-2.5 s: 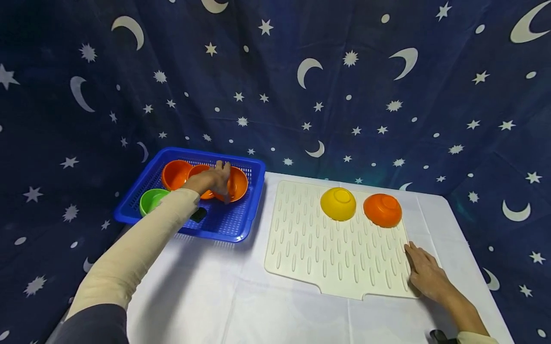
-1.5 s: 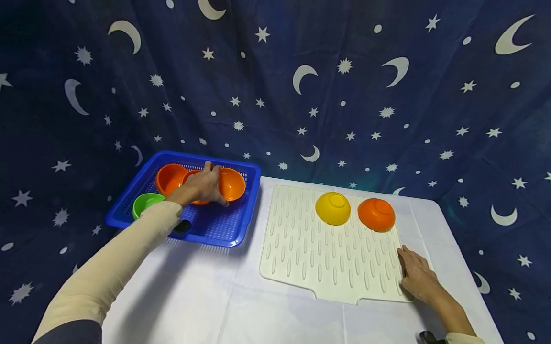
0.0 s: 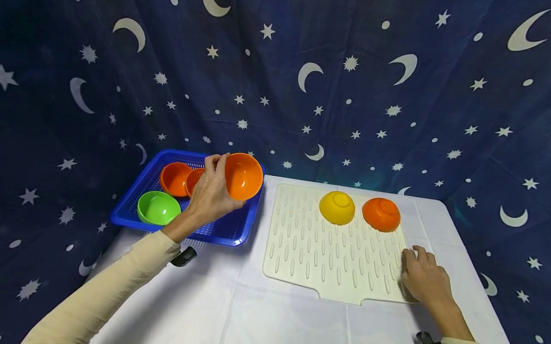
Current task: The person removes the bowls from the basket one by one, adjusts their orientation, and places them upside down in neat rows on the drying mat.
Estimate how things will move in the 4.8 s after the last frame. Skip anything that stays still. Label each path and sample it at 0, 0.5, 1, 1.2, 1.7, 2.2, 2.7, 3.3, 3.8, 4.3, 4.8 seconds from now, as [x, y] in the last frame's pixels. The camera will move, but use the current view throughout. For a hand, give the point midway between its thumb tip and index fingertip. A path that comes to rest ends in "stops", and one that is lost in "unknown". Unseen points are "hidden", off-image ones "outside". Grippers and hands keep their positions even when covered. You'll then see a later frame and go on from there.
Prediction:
orange plastic bowl: [242, 177] [257, 187] [280, 207] [288, 214] [305, 230] [306, 225] [303, 208] [300, 202] stops
left hand: [238, 178] [253, 190] [276, 208] [284, 216] [300, 230] [304, 239] [303, 223] [294, 216] stops
right hand: [409, 259] [377, 248] [344, 245] [334, 242] [319, 230] [315, 228] [316, 216] [310, 206] [307, 216] stops

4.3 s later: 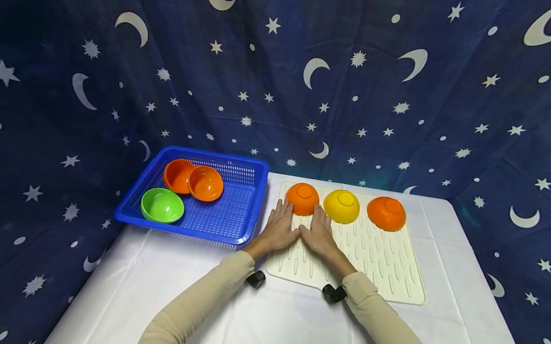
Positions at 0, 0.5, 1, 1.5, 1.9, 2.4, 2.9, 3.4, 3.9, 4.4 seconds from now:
left hand: [298, 216] [294, 216] [298, 219] [299, 225] [271, 220] [253, 218] [209, 200] [175, 197] [167, 204] [169, 204]
right hand: [311, 215] [315, 215] [326, 228] [339, 237] [362, 243] [390, 248] [416, 258] stops

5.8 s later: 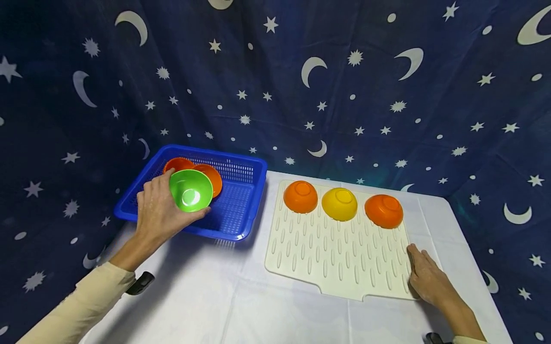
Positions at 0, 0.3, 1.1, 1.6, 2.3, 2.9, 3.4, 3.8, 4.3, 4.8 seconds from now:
green plastic bowl: [190, 190] [200, 189] [229, 198] [256, 210] [285, 230] [291, 234] [300, 223] [301, 228] stops
left hand: [190, 190] [201, 190] [231, 200] [261, 216] [284, 241] [291, 247] [294, 240] [289, 232] [284, 233] [288, 236]
right hand: [415, 257] [414, 255] [414, 249] [372, 239] [312, 241] [302, 239] [311, 231] [312, 234] stops

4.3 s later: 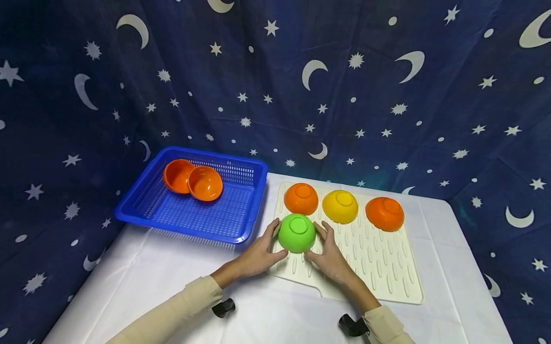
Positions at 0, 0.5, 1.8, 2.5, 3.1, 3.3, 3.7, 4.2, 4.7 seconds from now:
left hand: [284, 236] [288, 238] [285, 243] [281, 237] [251, 198] [242, 188] [227, 174] [215, 180] [209, 183]
right hand: [314, 237] [316, 237] [346, 247] [405, 252] [417, 256] stops

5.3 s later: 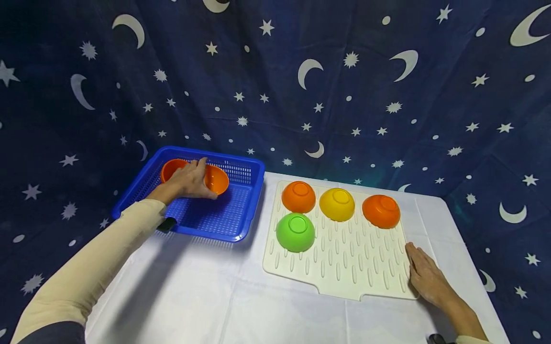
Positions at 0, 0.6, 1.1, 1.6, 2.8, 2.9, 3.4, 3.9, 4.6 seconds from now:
orange plastic bowl: [213, 180] [219, 178] [238, 196] [256, 203] [333, 256] [334, 253] [344, 242] stops
left hand: [211, 177] [216, 172] [234, 191] [253, 201] [332, 267] [334, 270] [345, 277] [339, 271] [343, 278]
right hand: [412, 254] [413, 254] [411, 255] [408, 251] [342, 253] [345, 253] [358, 247] stops

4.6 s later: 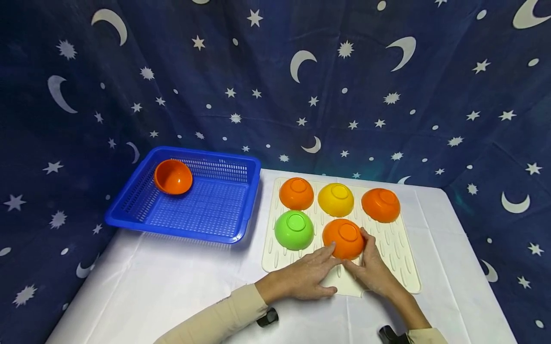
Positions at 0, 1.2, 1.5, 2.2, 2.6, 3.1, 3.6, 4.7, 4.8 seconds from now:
orange plastic bowl: [173, 177] [173, 177] [173, 177] [173, 177] [173, 177] [173, 177] [173, 177] [184, 179] [187, 180]
left hand: [343, 276] [351, 283] [349, 279] [289, 286] [256, 259] [226, 217] [186, 170] [183, 181] [186, 181]
right hand: [354, 246] [354, 245] [359, 241] [391, 254] [406, 254] [417, 256] [415, 258] stops

